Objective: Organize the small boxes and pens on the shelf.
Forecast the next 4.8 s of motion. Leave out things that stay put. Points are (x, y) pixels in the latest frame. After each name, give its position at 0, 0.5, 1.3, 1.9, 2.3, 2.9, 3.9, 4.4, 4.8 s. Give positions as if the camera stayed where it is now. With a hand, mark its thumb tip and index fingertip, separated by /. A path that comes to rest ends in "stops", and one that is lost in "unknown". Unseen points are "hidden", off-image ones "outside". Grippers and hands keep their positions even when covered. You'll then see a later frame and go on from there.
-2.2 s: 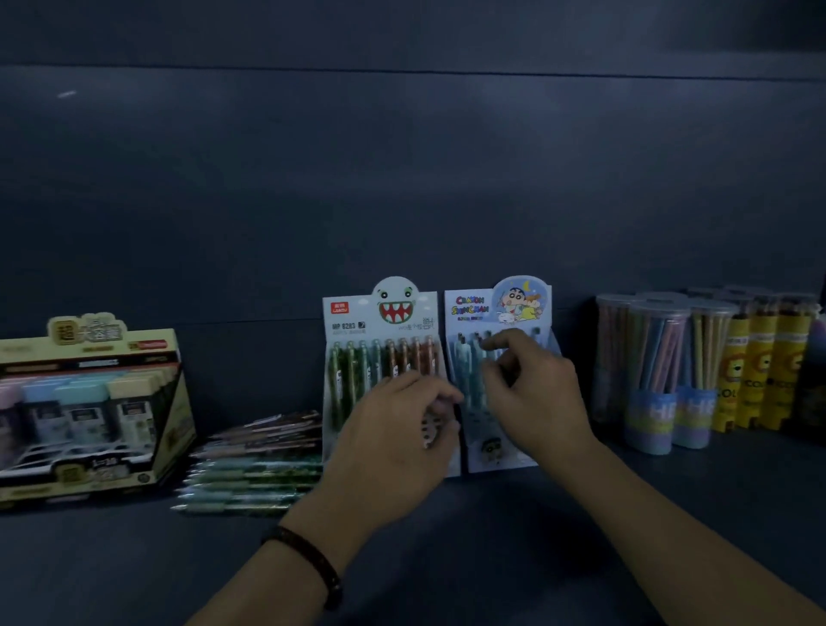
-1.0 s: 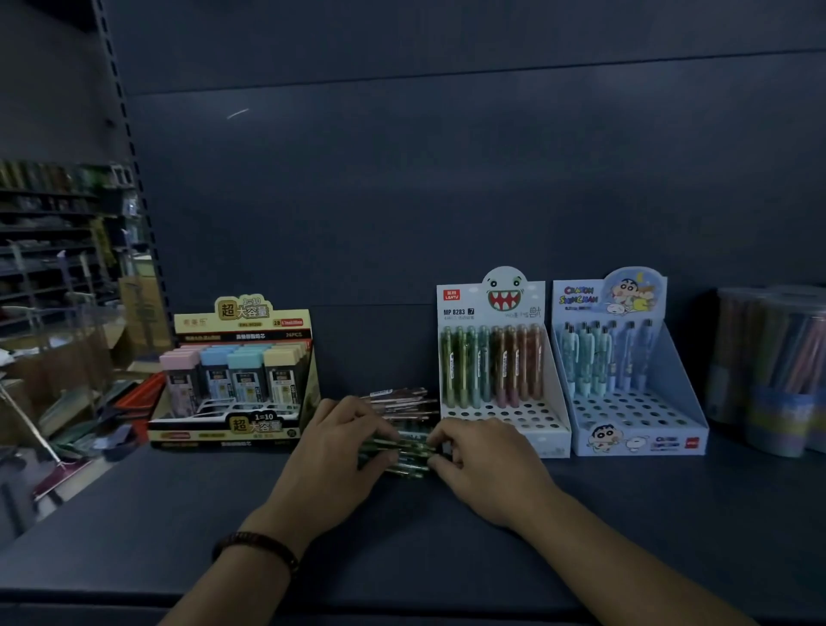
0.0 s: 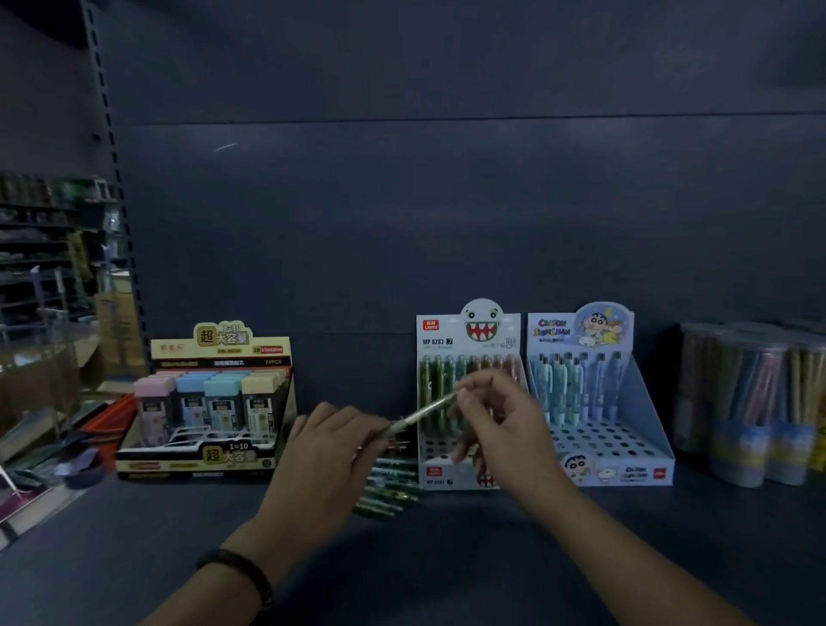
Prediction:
olive green pen: (419, 414) (437, 383) (429, 403) stops
green pen: hidden hidden hidden hidden hidden (379, 496) (444, 401) (467, 381) (461, 395)
left hand: (382, 436)/(386, 429) (432, 432)/(421, 408) (429, 465)/(431, 456) (392, 450)/(402, 428) (355, 476)/(364, 464) (359, 500)/(371, 490) (393, 438)/(403, 431) (438, 458)/(432, 419) (440, 469)/(450, 460)
right hand: (463, 396)/(457, 399) (445, 359)/(450, 335) (436, 377)/(428, 356) (445, 399)/(431, 353) (420, 426)/(417, 430) (410, 492)/(414, 492) (486, 376)/(476, 383) (487, 350)/(497, 333) (471, 364)/(478, 353)

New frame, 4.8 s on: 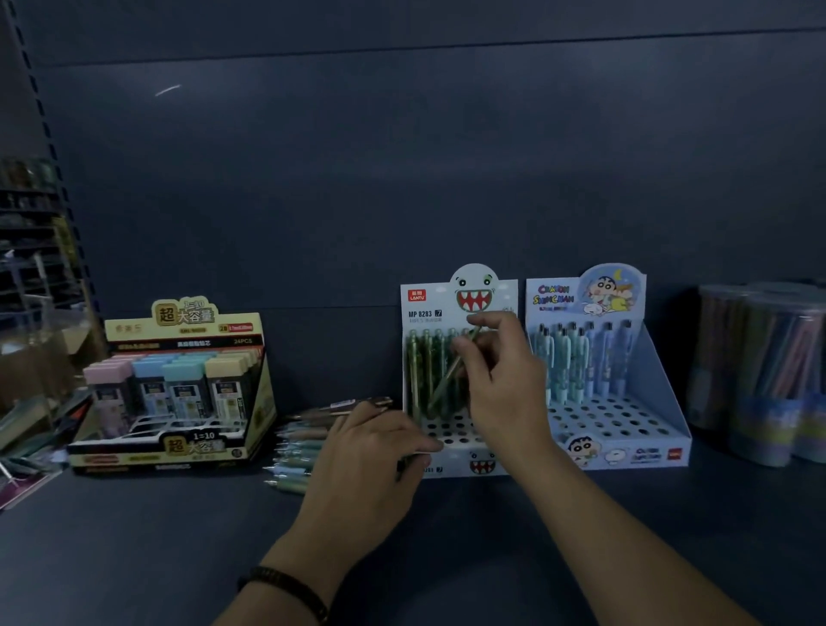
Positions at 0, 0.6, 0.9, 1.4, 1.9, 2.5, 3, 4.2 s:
green pen: (450, 373) (435, 379) stops
teal pen: hidden hidden hidden hidden hidden (336, 499) (338, 484) (498, 361)
left hand: (428, 456)/(439, 445) (418, 454)/(443, 445) (418, 454)/(443, 445) (400, 441)/(425, 430) (310, 481)/(328, 470) (315, 501)/(338, 483) (337, 490)/(338, 477) (461, 438)/(459, 416)
right hand: (461, 337)/(470, 324) (442, 354)/(437, 324) (434, 361)/(433, 329) (437, 375)/(430, 327) (385, 473)/(390, 474) (365, 504)/(378, 491) (362, 487)/(376, 483) (506, 317)/(505, 298)

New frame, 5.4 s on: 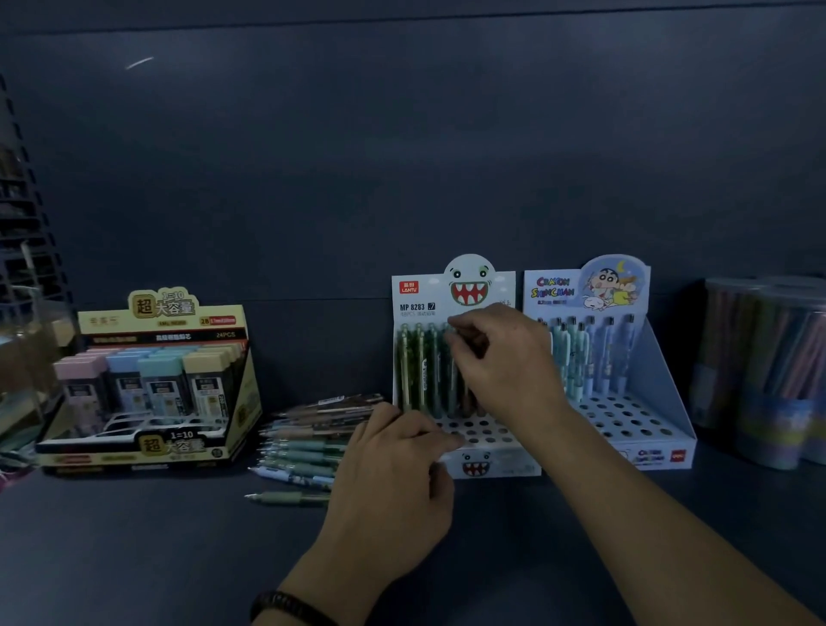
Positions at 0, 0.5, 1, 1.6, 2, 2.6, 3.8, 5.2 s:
olive green pen: (292, 498) (292, 498) (325, 499) (332, 498) (365, 452) (428, 368) (407, 389) (406, 381)
left hand: (438, 467)/(462, 437) (441, 464)/(461, 434) (273, 499)/(288, 487) (290, 503)/(298, 499) (318, 492)/(321, 492) (402, 461)/(412, 431) (381, 470)/(415, 440) (285, 493)/(303, 467)
right hand: (451, 330)/(452, 317) (465, 341)/(451, 303) (373, 471)/(375, 476) (364, 497)/(371, 498) (401, 430)/(400, 432) (442, 318)/(445, 299) (411, 352)/(402, 334) (330, 486)/(348, 471)

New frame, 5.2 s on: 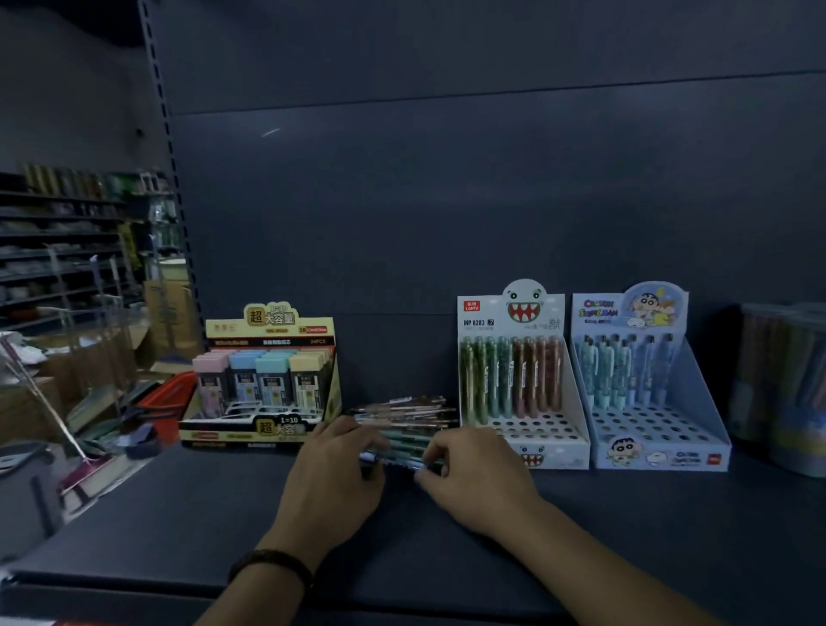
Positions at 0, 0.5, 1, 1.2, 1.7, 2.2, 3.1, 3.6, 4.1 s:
light blue cartoon pen: (398, 459) (402, 453) (437, 432) (513, 409) (705, 355) (662, 362) (642, 371) stops
teal pen: hidden hidden hidden hidden (402, 468) (402, 468) (402, 468) (402, 468) (426, 465)
left hand: (375, 468)/(390, 448) (384, 467)/(390, 457) (406, 460)/(408, 451) (479, 448)/(480, 441) (668, 434)/(652, 410) (651, 452)/(657, 437) (647, 454)/(654, 434) (556, 431)/(563, 419) (399, 473)/(411, 461)
right hand: (414, 463)/(426, 454) (435, 436)/(438, 448) (472, 405)/(469, 408) (538, 388)/(533, 382) (727, 318)/(741, 305) (669, 333)/(670, 310) (662, 367)/(645, 331) (607, 395)/(603, 395) (460, 464)/(456, 465)

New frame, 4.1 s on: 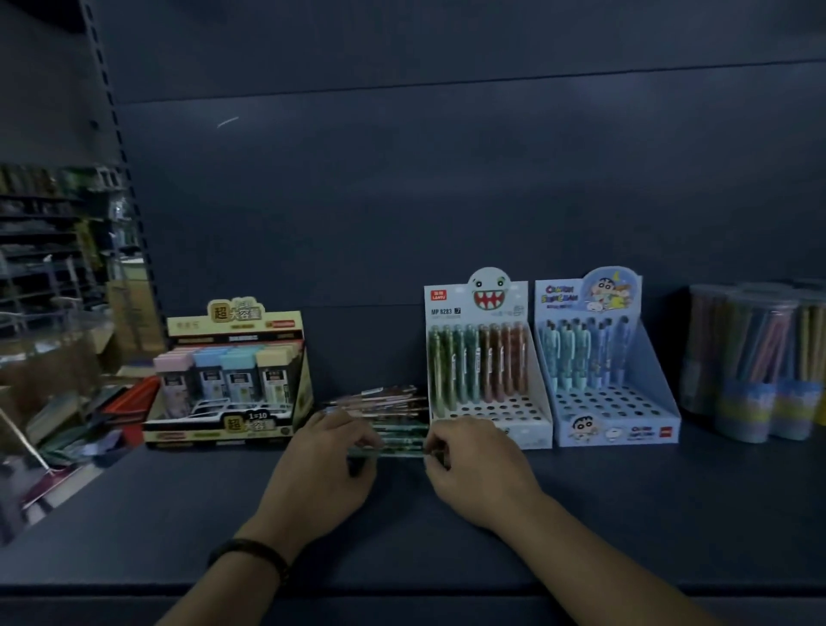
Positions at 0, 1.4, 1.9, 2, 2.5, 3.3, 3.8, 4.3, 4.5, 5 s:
teal pen: (398, 453) (505, 358) (477, 358) (475, 361) (469, 367) stops
green pen: hidden (354, 444) (354, 444) (354, 444) (354, 444) (354, 444) (393, 448) (398, 455) (417, 431) (468, 366)
left hand: (369, 462)/(381, 449) (486, 436)/(480, 410) (474, 449)/(480, 416) (472, 449)/(479, 418) (468, 451)/(478, 416) (447, 427)/(451, 407) (367, 455)/(375, 447) (387, 454)/(386, 449) (389, 452)/(387, 446) (453, 433)/(441, 413)
right hand: (428, 449)/(425, 450) (522, 317)/(527, 301) (485, 324)/(488, 306) (481, 324)/(484, 307) (468, 335)/(469, 319) (474, 354)/(462, 339) (422, 447)/(413, 429) (415, 456)/(421, 456) (439, 420)/(440, 422) (480, 333)/(485, 308)

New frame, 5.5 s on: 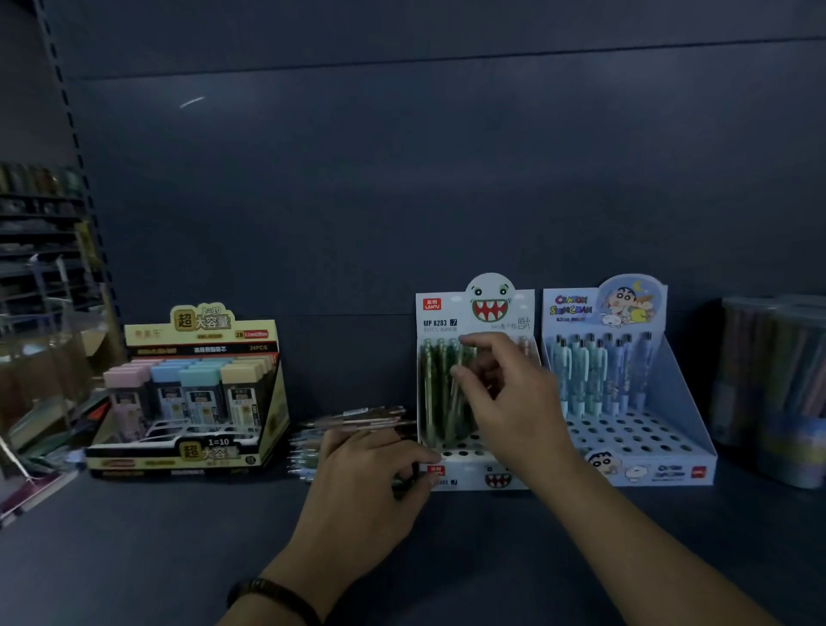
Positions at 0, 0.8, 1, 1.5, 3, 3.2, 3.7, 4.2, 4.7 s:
teal pen: hidden hidden (379, 477) (384, 487) (492, 391) (485, 389) (476, 391) stops
teal pen: hidden hidden hidden hidden (315, 502) (315, 502) (315, 502) (315, 502) (342, 513)
left hand: (434, 476)/(437, 458) (363, 468)/(374, 462) (348, 471)/(369, 464) (354, 479)/(377, 471) (465, 480)/(470, 463) (462, 476)/(471, 463) (453, 475)/(472, 461) (418, 444)/(442, 424) (317, 497)/(332, 489)
right hand: (456, 365)/(460, 342) (433, 424)/(427, 421) (391, 481)/(406, 469) (393, 493)/(403, 481) (496, 348)/(507, 334) (484, 358)/(492, 346) (498, 373)/(472, 348) (480, 380)/(471, 362) (371, 526)/(390, 506)

